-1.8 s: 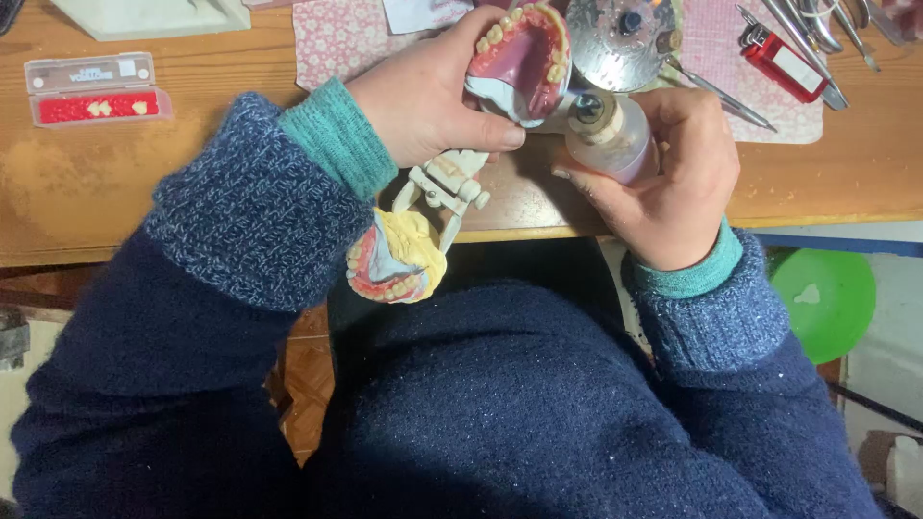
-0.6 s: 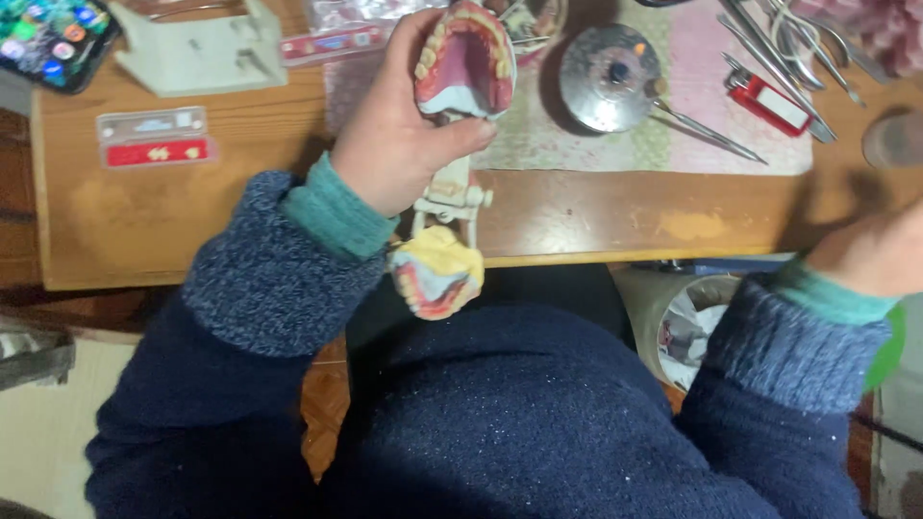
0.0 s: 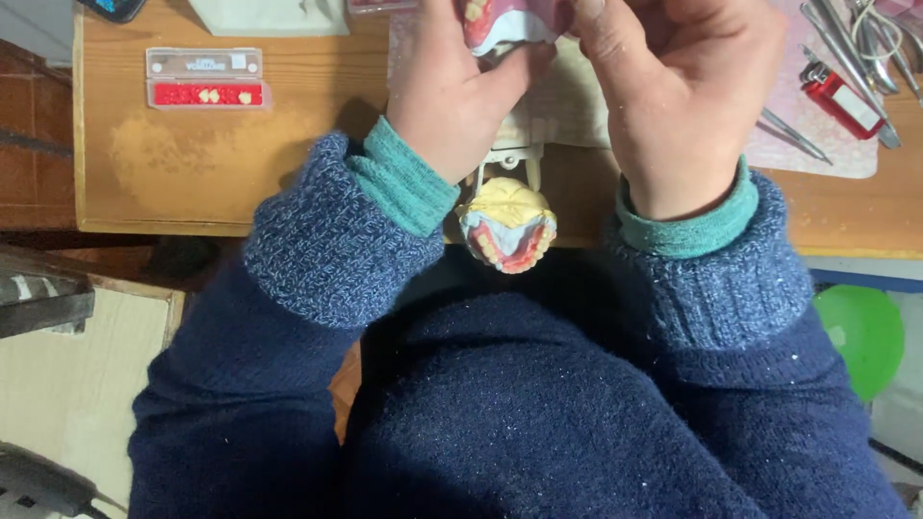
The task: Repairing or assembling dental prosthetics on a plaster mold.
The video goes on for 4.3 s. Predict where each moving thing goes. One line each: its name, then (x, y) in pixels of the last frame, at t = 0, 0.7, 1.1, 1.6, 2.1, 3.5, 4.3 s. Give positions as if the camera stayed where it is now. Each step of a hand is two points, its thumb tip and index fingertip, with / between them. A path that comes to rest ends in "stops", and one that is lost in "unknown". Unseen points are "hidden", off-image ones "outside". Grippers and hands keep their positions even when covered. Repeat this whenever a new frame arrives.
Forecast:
articulator with plaster denture molds: (508, 147) (510, 157) (510, 157) (510, 157) (497, 164) (503, 183) (508, 175)
translucent alcohol torch bottle: hidden hidden hidden hidden hidden (669, 157) outside
left hand: (537, 47)/outside (550, 60)/(505, 21) (550, 63)/(509, 11) (540, 53)/(497, 22) (547, 97)/outside (570, 146)/(594, 81) (570, 139)/(583, 104)
right hand: (592, 12)/(575, 6) (593, 8)/(573, 23) (598, 10)/(577, 24) (594, 1)/(580, 21) (886, 126)/(864, 132) (629, 190)/(695, 134) outside

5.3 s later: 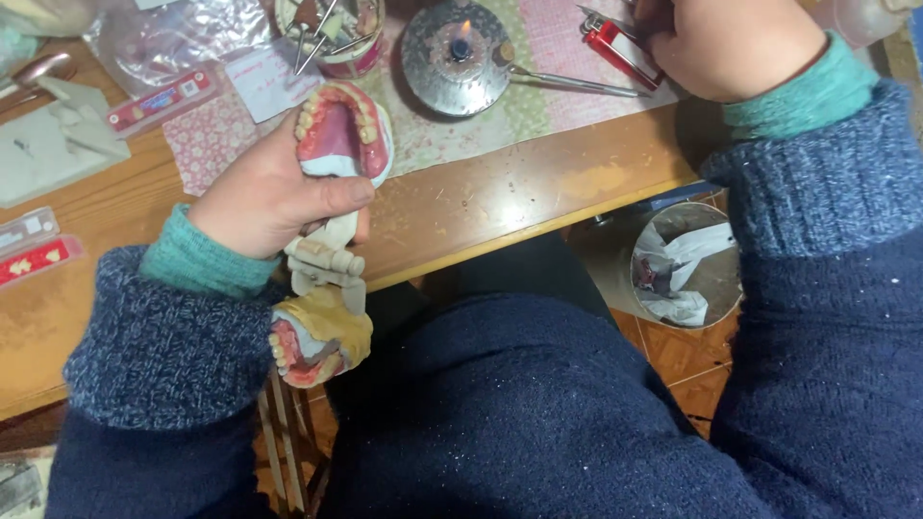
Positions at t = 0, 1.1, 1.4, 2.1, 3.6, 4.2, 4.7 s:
articulator with plaster denture molds: (327, 252) (350, 253) (348, 259) (358, 255) (368, 252) (373, 253) (362, 256)
metal wax carving knife: (635, 29) (431, 145) (425, 144) (423, 150) (425, 161) (429, 217) (468, 201)
red lighter: (620, 52) (639, 70) stops
left hand: (370, 187)/(368, 157) (390, 199)/(384, 132) (394, 200)/(386, 126) (404, 201)/(379, 115) (417, 206)/(384, 102) (417, 200)/(368, 98) (411, 205)/(388, 118)
right hand: (655, 38)/(645, 21) (410, 180)/(437, 151) (407, 192)/(452, 152) (404, 189)/(462, 159) (426, 197)/(459, 195) (418, 184)/(408, 170) (459, 163)/(447, 164)

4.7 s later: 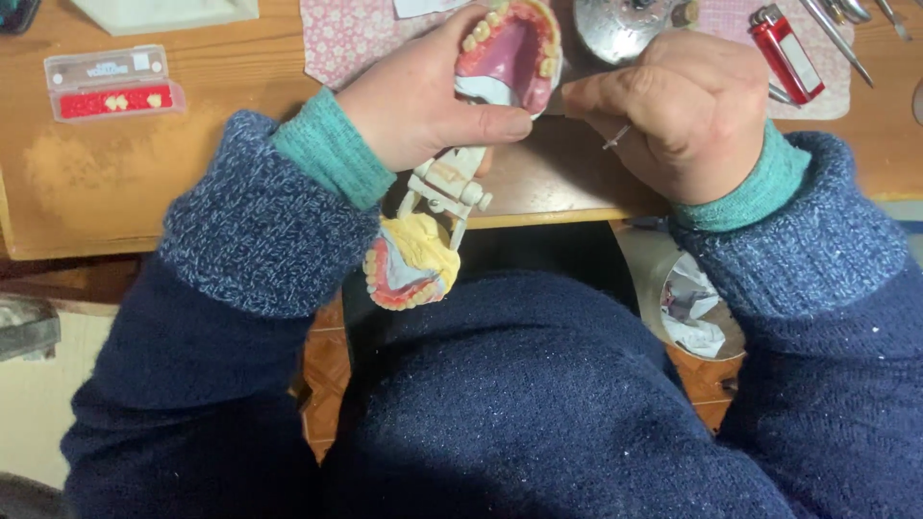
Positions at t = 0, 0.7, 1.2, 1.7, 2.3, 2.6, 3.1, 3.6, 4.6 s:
articulator with plaster denture molds: (451, 176) (294, 145) (285, 128) (277, 115) (386, 62) (433, 97) (437, 97) (515, 104) (546, 131)
metal wax carving knife: (617, 137) (912, 284) (841, 325) (823, 335) (859, 70) (787, 21) (828, 81) stops
left hand: (526, 133)/(527, 32) (253, 106)/(277, 70) unknown
right hand: (598, 100)/(592, 94) (869, 290)/(875, 291) (835, 324)/(817, 337) (808, 341)/(816, 347) (837, 116)/(835, 92) (814, 105)/(817, 92) (497, 215)/(500, 131) (518, 238)/(545, 150) (530, 221)/(588, 137)

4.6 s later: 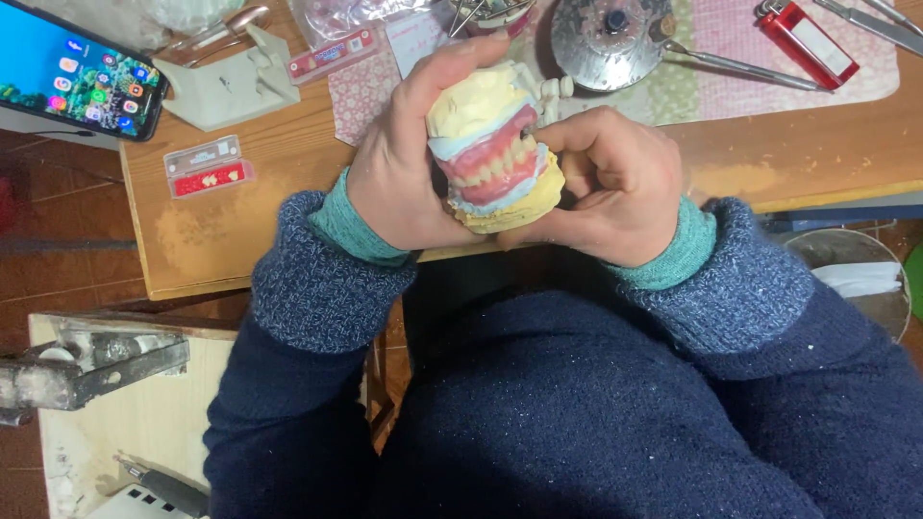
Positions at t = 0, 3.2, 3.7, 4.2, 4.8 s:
articulator with plaster denture molds: (493, 147) (500, 112) (496, 106) (521, 91) (538, 67)
right hand: (503, 232)/(546, 144) (486, 187)/(474, 171) (492, 177)/(479, 160) (527, 158)/(491, 111) (623, 131)/(658, 132)

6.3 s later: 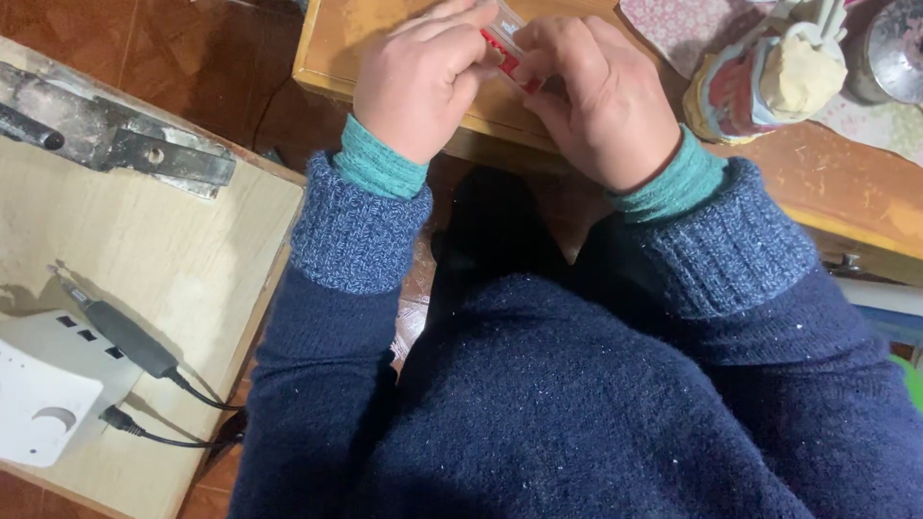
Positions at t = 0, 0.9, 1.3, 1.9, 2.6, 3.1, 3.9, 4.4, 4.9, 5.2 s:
clear case of denture teeth on red wax: (509, 50) (506, 38) (634, 147) (744, 254) outside hidden hidden hidden hidden hidden
single artificial tooth: (698, 62) (698, 62) (698, 62) (698, 62) (698, 62) (698, 62) hidden hidden hidden (303, 378)
left hand: (489, 64)/(480, 56) (478, 67)/(471, 59) (576, 172)/(578, 160) (638, 247)/(628, 198) (826, 307)/(855, 269) (749, 306)/(779, 280) (556, 30)/(540, 24) (430, 166)/(415, 169) (341, 331)/(328, 333) (334, 361)/(320, 364)
right hand: (538, 98)/(537, 45) (617, 49)/(612, 24) (633, 177)/(623, 173) (732, 296)/(754, 229) (900, 304)/(919, 281) unknown

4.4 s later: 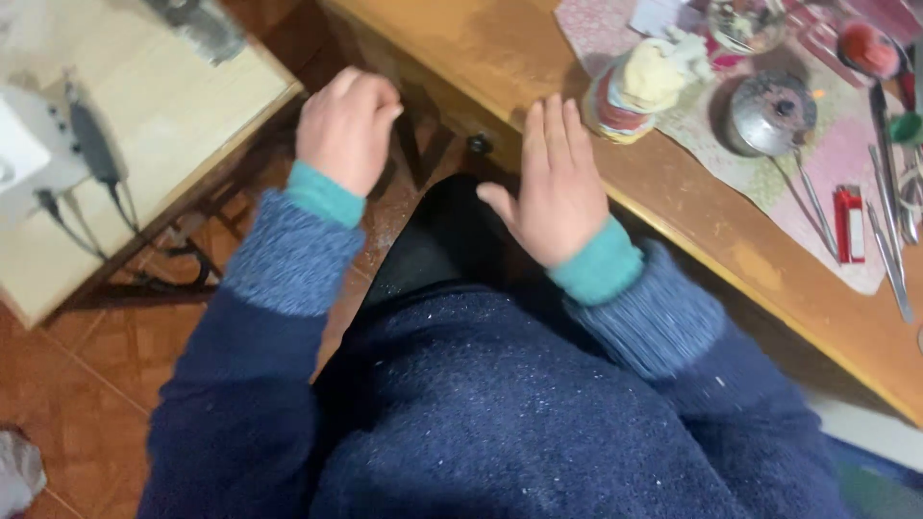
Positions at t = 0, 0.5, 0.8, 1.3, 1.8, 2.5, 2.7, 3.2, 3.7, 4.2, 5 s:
single artificial tooth: hidden hidden (197, 227) (159, 242) (8, 205) hidden hidden hidden (34, 208) (31, 236) (62, 240)
dental rotary handpiece: (91, 141) (91, 141) (91, 141) (91, 141) (99, 173) (246, 115) (228, 117) (228, 152) (185, 192) (208, 224) (229, 226)
left hand: (400, 107)/(386, 104) (262, 220)/(249, 215) (242, 240)/(227, 235) (215, 248)/(206, 239) (71, 216)/(60, 213) (123, 207)/(115, 202) (116, 203)/(103, 199) (120, 204)/(112, 194) (147, 216)/(130, 206) (174, 238)/(150, 228) (190, 240)/(169, 233)
right hand: (485, 190)/(536, 106) (312, 92)/(303, 42) (270, 215)/(258, 220) (247, 235)/(251, 244) (142, 230)/(108, 200) (240, 116)/(224, 99) (196, 75)/(205, 115) (193, 143)/(195, 151) (174, 220)/(187, 212) (176, 262)/(227, 234) (200, 257)/(244, 240)

